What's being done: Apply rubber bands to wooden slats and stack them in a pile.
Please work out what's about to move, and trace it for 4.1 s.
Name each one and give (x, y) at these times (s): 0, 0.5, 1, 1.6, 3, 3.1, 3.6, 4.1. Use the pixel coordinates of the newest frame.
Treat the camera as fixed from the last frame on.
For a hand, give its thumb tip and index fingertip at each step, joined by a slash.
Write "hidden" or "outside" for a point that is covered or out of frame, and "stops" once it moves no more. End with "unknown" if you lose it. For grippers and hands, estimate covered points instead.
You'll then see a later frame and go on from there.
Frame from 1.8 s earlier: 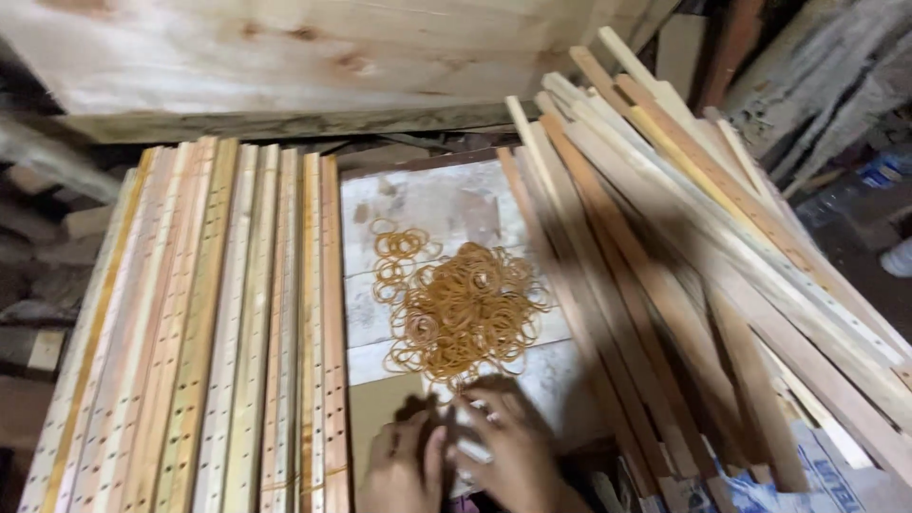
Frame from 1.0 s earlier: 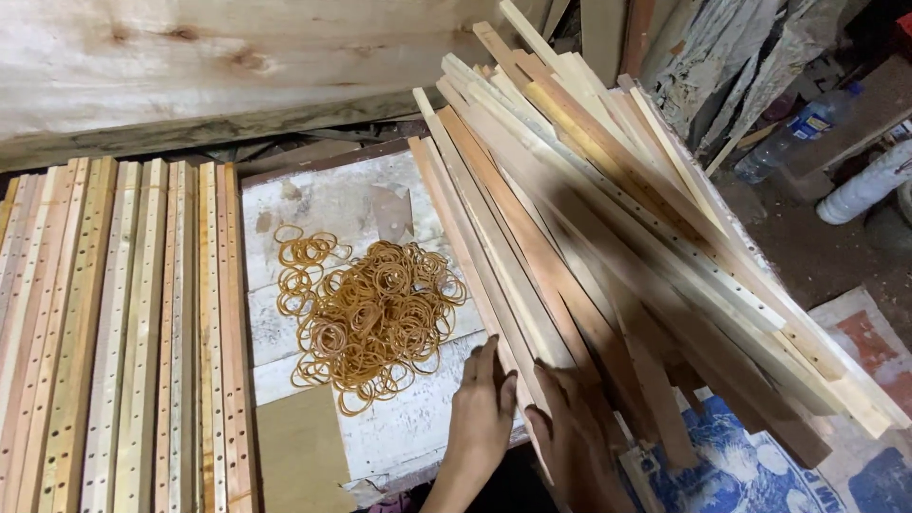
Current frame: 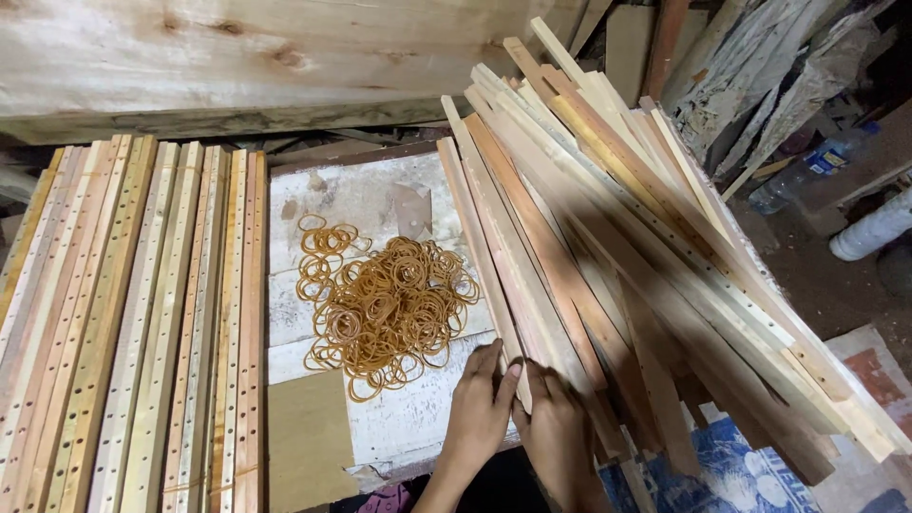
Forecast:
pair of drilled wooden slats: (492, 292) (480, 295) (493, 297) (183, 422) (176, 433) (174, 433) (174, 431) (184, 430)
orange rubber band: hidden hidden hidden hidden (470, 301) (468, 305) (470, 327) (426, 364)
left hand: (516, 370)/(499, 344) (517, 391)/(507, 366) (418, 473)/(414, 427) outside/(71, 440) (406, 374)/(383, 368) (407, 375)/(385, 364) (403, 368)/(382, 356) (402, 364)/(386, 346)
right hand: (519, 405)/(529, 363) (497, 436)/(513, 401) (451, 346)/(451, 296) (432, 332)/(426, 281) (482, 311)/(475, 298) (484, 310)/(474, 299) (488, 318)/(482, 304) (414, 363)/(414, 352)

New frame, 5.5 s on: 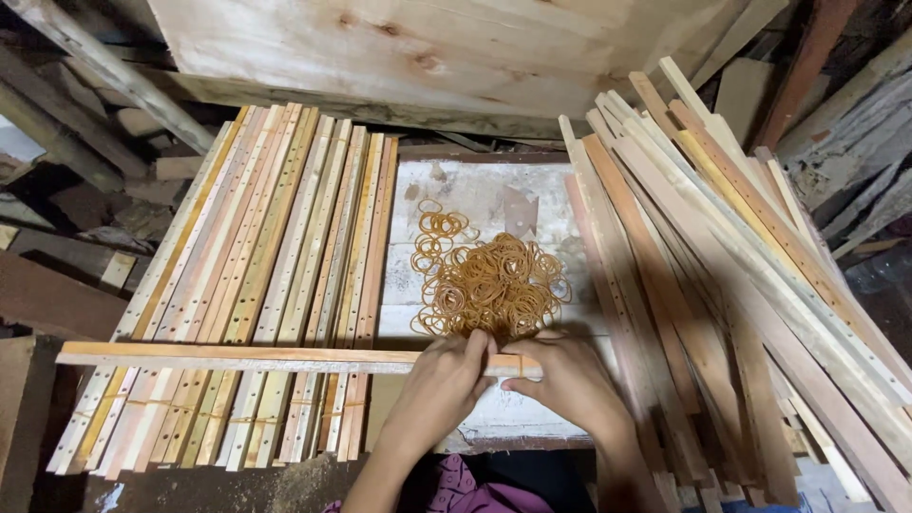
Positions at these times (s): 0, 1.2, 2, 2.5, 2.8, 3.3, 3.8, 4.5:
pair of drilled wooden slats: (299, 359) (464, 269) (295, 341) (278, 338) (280, 339) (289, 339) (289, 339) (295, 346)
orange rubber band: (522, 365) hidden (91, 358) (114, 327) (118, 328) (117, 330) (117, 330) (113, 341)
orange rubber band: hidden hidden hidden hidden hidden (519, 315) (538, 309) (551, 351)
left hand: (484, 373)/(483, 349) (478, 346)/(481, 329) (235, 391)/(251, 334) (458, 354)/(457, 332) (460, 357)/(452, 335) (510, 315)/(500, 279) (536, 326)/(523, 307) (469, 366)/(464, 342)
right hand: (512, 389)/(511, 352) (517, 346)/(490, 329) (548, 319)/(547, 298) (528, 334)/(521, 327) (502, 299)/(510, 297) (526, 323)/(519, 318) (551, 311)/(548, 316) (534, 377)/(542, 330)

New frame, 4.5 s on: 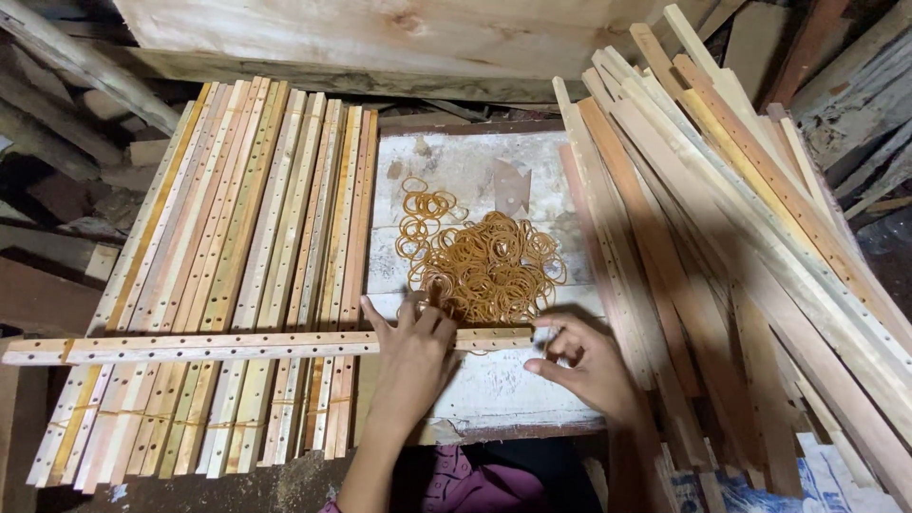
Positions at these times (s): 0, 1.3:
pair of drilled wooden slats: (271, 345) (295, 355)
orange rubber band: (67, 351) (29, 371)
orange rubber band: (542, 339) (511, 348)
left hand: (457, 356)/(451, 332) (489, 353)/(494, 320)
right hand: (524, 367)/(532, 318) (599, 369)/(589, 369)

